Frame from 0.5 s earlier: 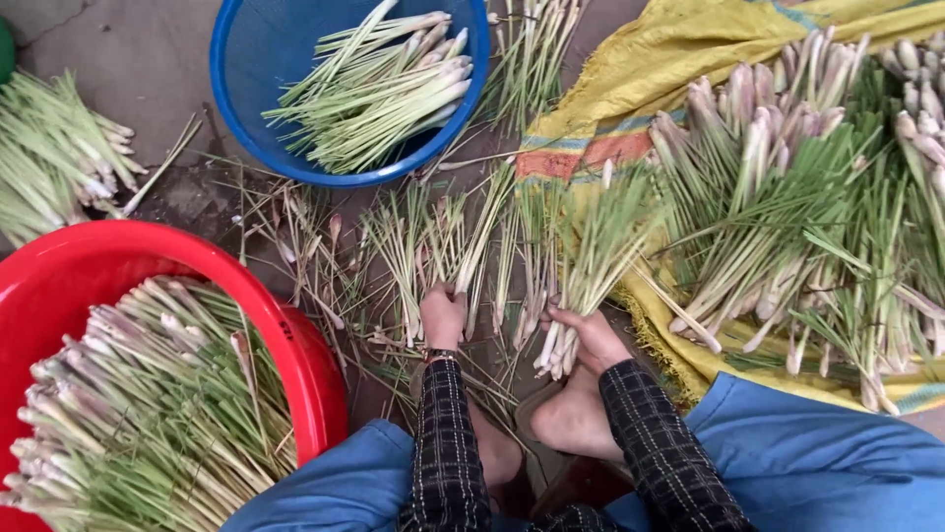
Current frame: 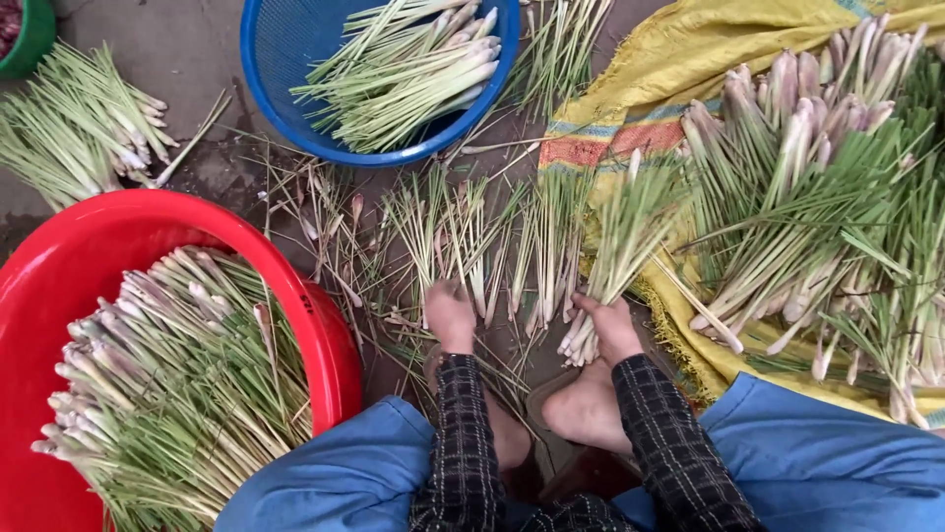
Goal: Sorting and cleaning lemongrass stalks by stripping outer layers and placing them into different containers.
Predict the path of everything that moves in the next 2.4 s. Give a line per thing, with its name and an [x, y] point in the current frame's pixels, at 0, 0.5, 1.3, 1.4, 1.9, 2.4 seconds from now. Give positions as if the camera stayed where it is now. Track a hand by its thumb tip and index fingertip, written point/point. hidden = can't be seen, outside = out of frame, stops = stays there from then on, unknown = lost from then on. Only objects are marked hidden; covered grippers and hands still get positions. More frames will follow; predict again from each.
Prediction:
bunch of lemongrass stalks: [617, 259] [603, 263] [581, 268] [583, 266] [583, 269] [578, 272]
left hand: [461, 289]/[456, 288] [474, 297]/[459, 294] [484, 291]/[475, 286] [502, 291]/[494, 287] [435, 296]/[422, 291] [465, 283]/[460, 278]
right hand: [578, 298]/[589, 292] [563, 298]/[569, 294] [553, 309]/[556, 303] [547, 308]/[552, 301] [558, 307]/[559, 296] [550, 309]/[551, 298]

